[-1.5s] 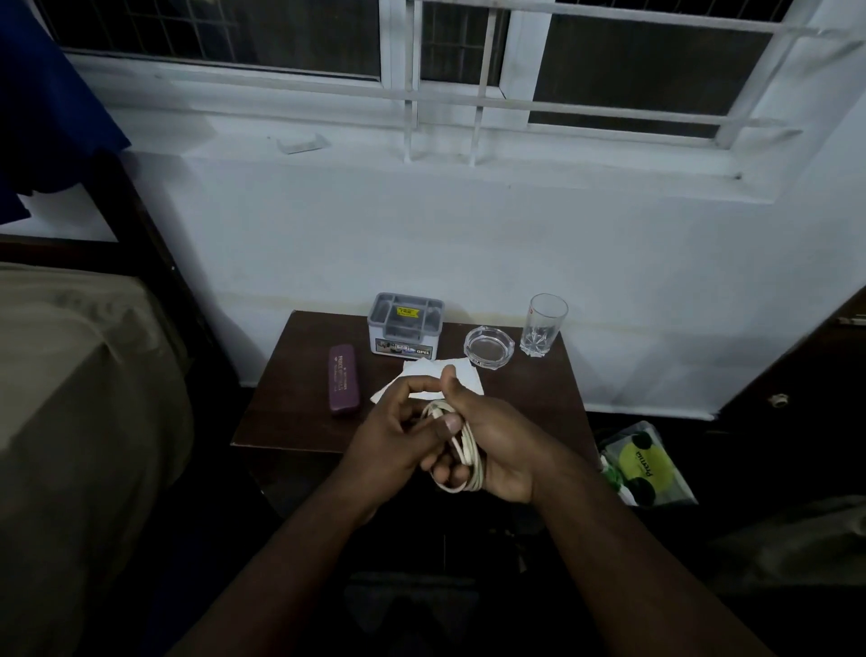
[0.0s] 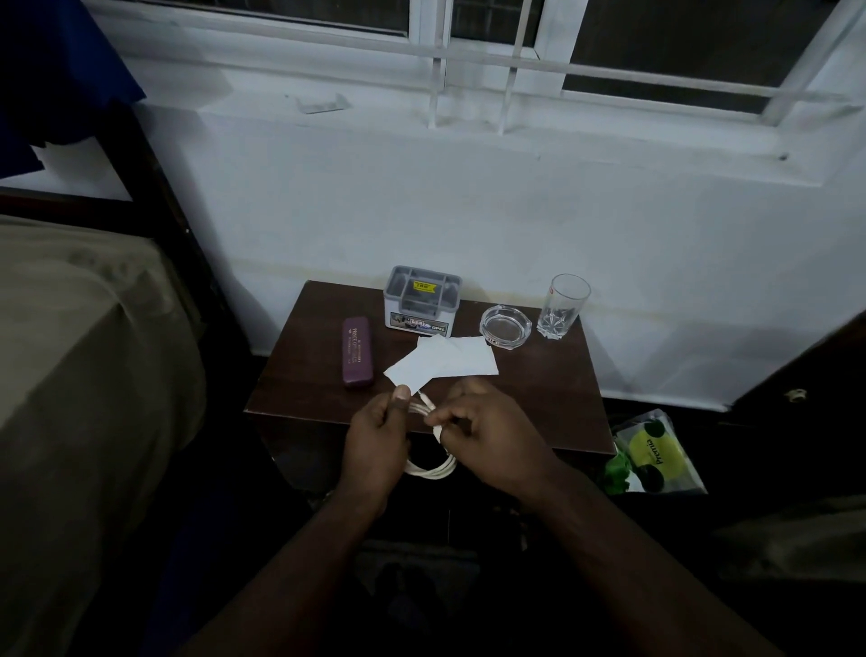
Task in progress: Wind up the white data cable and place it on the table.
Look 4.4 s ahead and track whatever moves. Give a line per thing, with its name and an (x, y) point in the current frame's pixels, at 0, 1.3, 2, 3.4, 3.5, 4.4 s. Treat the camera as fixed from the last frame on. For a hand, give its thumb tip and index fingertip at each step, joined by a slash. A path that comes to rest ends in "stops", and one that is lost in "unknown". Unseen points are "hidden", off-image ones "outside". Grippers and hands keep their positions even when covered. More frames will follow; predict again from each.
white data cable: (429, 440) (424, 444) (442, 444) (441, 453) (435, 442) (395, 336)
left hand: (400, 387)/(423, 408) (413, 390)/(419, 418) (419, 395)/(436, 411) (411, 385)/(432, 415) (406, 383)/(427, 407) (363, 345)/(355, 340)
right hand: (443, 429)/(425, 418) (437, 438)/(419, 436) (439, 408)/(421, 409) (438, 411)/(429, 409) (443, 405)/(429, 396) (411, 330)/(417, 321)

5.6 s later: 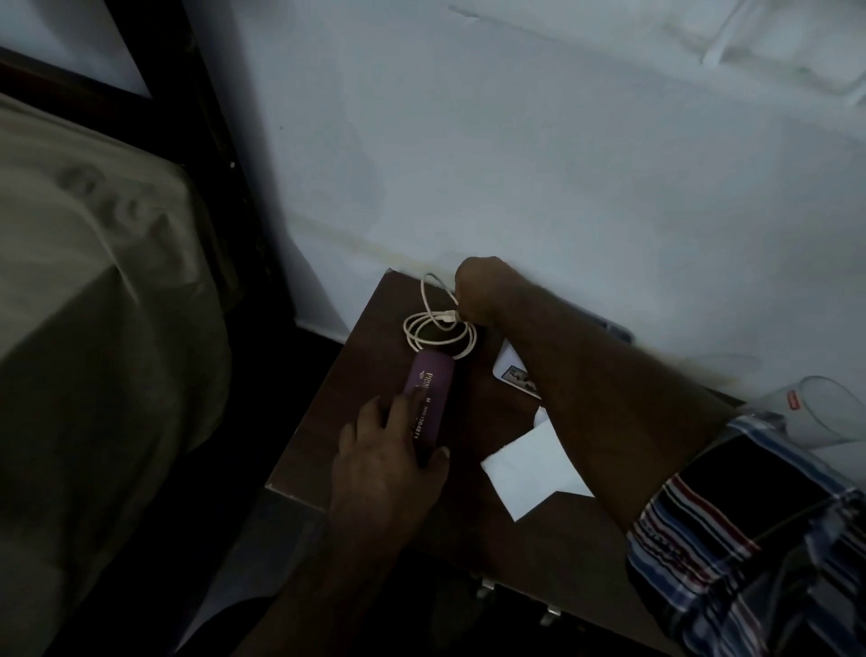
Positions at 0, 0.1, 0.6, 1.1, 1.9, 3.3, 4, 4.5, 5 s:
white data cable: (440, 325) (437, 323) (431, 323) (428, 297) (619, 643) outside outside outside outside
purple glasses case: (426, 398) (426, 399) (429, 395) (427, 396) hidden outside stops
left hand: (447, 452)/(417, 386) (448, 452)/(416, 384) (445, 447)/(417, 382) (443, 433)/(413, 381) (590, 569)/(624, 578) (516, 536)/(546, 607) unknown
right hand: (456, 311)/(465, 291) (460, 305)/(464, 281) (450, 309)/(458, 292) (455, 278)/(446, 270) (745, 643)/(743, 540) outside outside outside unknown

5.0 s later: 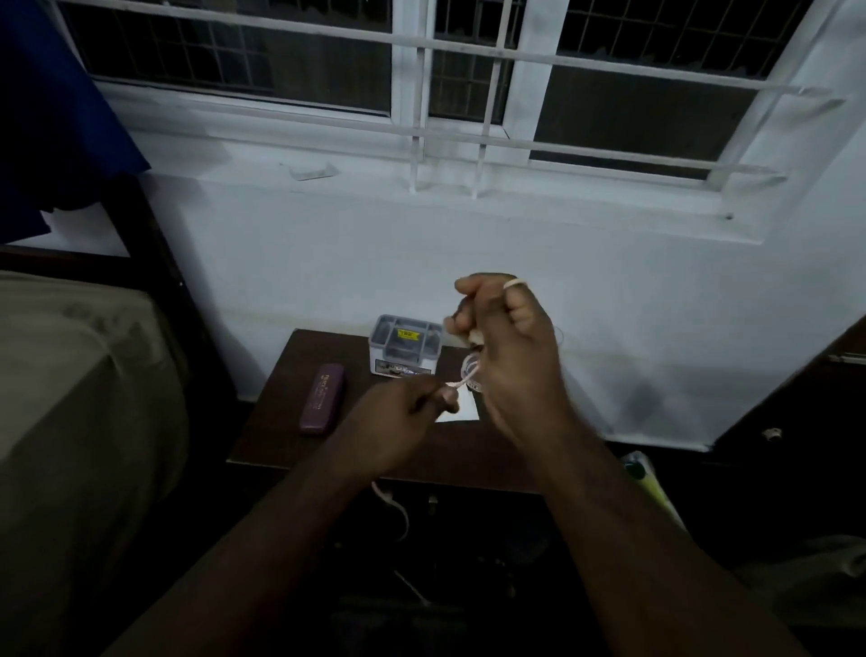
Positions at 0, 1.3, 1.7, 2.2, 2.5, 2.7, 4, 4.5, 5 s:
white data cable: (470, 374) (447, 406) (459, 430) (455, 426) (457, 429) (461, 437) (420, 434) (431, 439) (412, 438)
left hand: (454, 391)/(448, 413) (427, 356)/(439, 348) (443, 405)/(441, 407) (428, 367)/(443, 386) (428, 360)/(440, 384) (437, 351)/(438, 398) (406, 391)/(418, 395) (417, 427)/(424, 428) (427, 436)/(423, 413)
right hand: (481, 287)/(458, 296) (460, 330)/(423, 421) (436, 347)/(436, 425) (410, 405)/(425, 440) (411, 404)/(424, 436) (424, 405)/(429, 441) (440, 407)/(430, 383) (445, 406)/(434, 387) (427, 415)/(417, 404)

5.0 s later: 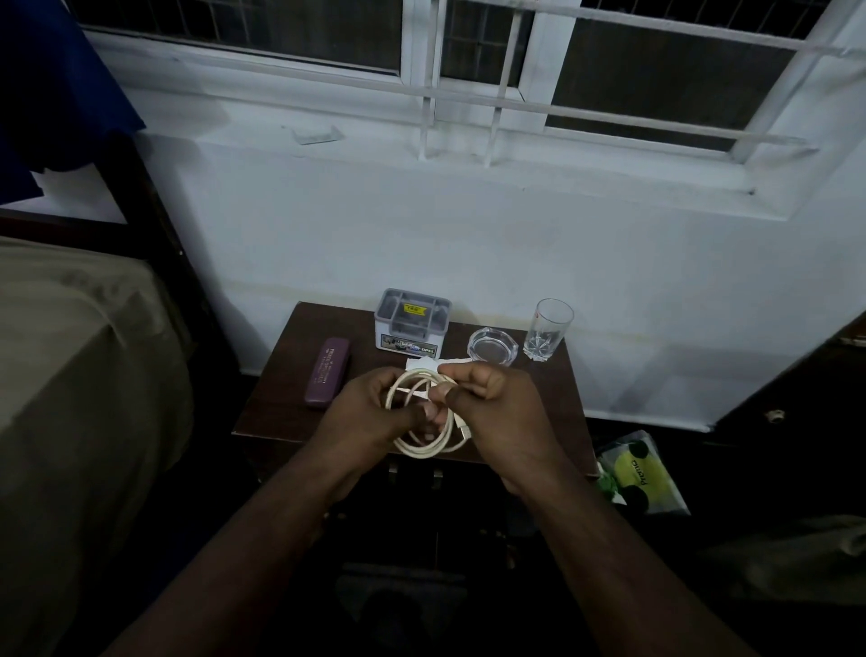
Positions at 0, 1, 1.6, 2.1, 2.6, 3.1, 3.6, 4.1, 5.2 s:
white data cable: (424, 413) (413, 415) (409, 411) (421, 427) (407, 414) (400, 413) (382, 412) (374, 406) (398, 401)
left hand: (439, 412)/(434, 388) (390, 367)/(406, 375) (391, 374)/(409, 380) (400, 374)/(422, 379) (378, 367)/(398, 369) (370, 377)/(386, 372) (354, 378)/(366, 371) (348, 384)/(359, 369) (381, 396)/(384, 373)
right hand: (439, 390)/(429, 379) (426, 421)/(416, 409) (414, 433)/(415, 421) (435, 426)/(424, 426) (447, 414)/(448, 401) (429, 410)/(426, 402) (403, 436)/(393, 439) (398, 448)/(403, 426) (390, 401)/(410, 403)

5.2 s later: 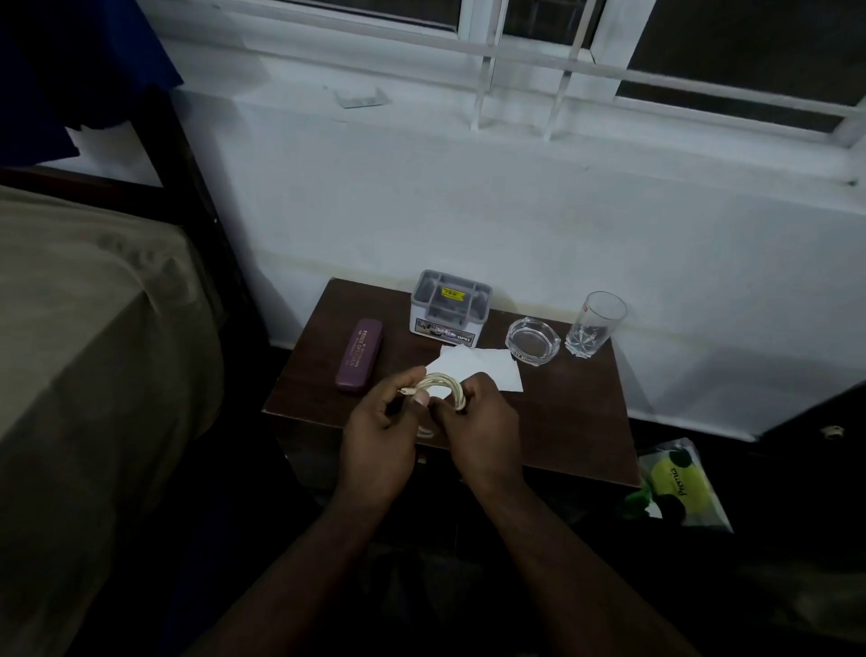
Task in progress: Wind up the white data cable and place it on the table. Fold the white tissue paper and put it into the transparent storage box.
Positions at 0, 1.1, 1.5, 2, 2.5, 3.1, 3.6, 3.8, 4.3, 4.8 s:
white data cable: (438, 398) (377, 287) (381, 306) stops
white tissue papers: (476, 368) (476, 368) (476, 368) (476, 368) (463, 399) (457, 401) (449, 391) (446, 397) (444, 398) (433, 396)
left hand: (422, 393)/(428, 368) (374, 290)/(374, 282) (367, 300)/(369, 301) (418, 332)/(421, 333) (439, 402)/(422, 377) (435, 404)/(437, 402) (450, 369)/(464, 379) (438, 383)/(438, 376) (429, 379)/(429, 381) (420, 377)/(419, 378)
right hand: (430, 397)/(452, 401) (391, 279)/(398, 278) (395, 284)/(397, 280) (492, 334)/(489, 335) (487, 400)/(493, 385) (488, 398)/(493, 406) (454, 384)/(449, 379) (477, 373)/(477, 380) (492, 399)/(489, 392) (463, 388)/(472, 383)

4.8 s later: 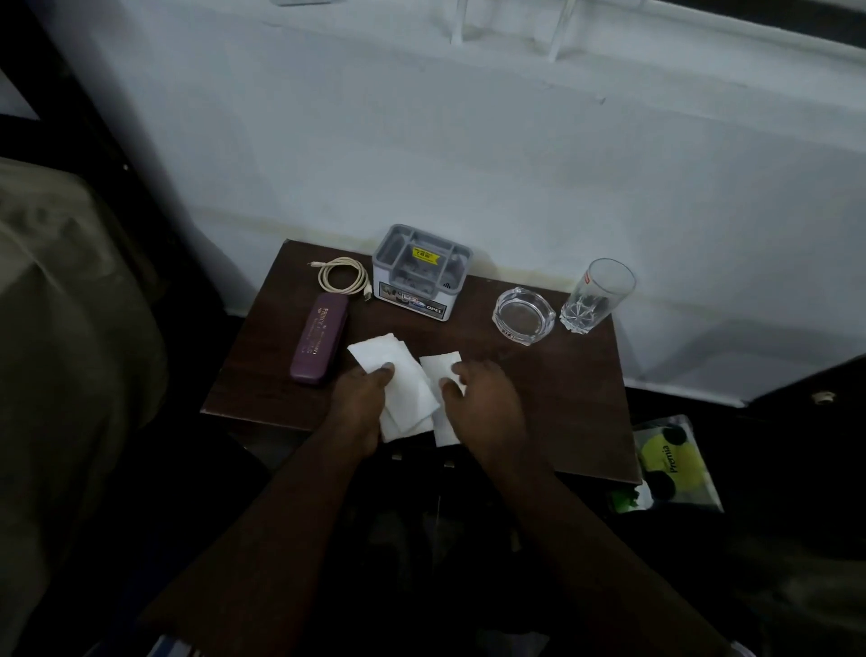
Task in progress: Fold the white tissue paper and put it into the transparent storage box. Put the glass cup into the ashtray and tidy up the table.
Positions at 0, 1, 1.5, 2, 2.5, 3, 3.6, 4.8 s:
white tissue papers: (407, 387) (412, 374) (442, 338) (478, 251) (460, 281) (456, 278) (496, 246) (472, 266)
left hand: (392, 367)/(392, 365) (411, 356)/(426, 353) (426, 322)/(429, 324) (432, 302)/(440, 284) (453, 265)/(447, 253) (434, 279)/(432, 261) (442, 301)/(451, 273) (496, 348)/(503, 330)
right hand: (442, 381)/(454, 372) (417, 358)/(444, 342) (460, 348)/(468, 327) (502, 255)/(501, 228) (478, 274)/(472, 256) (477, 279)/(467, 252) (515, 241)/(504, 236) (589, 300)/(621, 270)

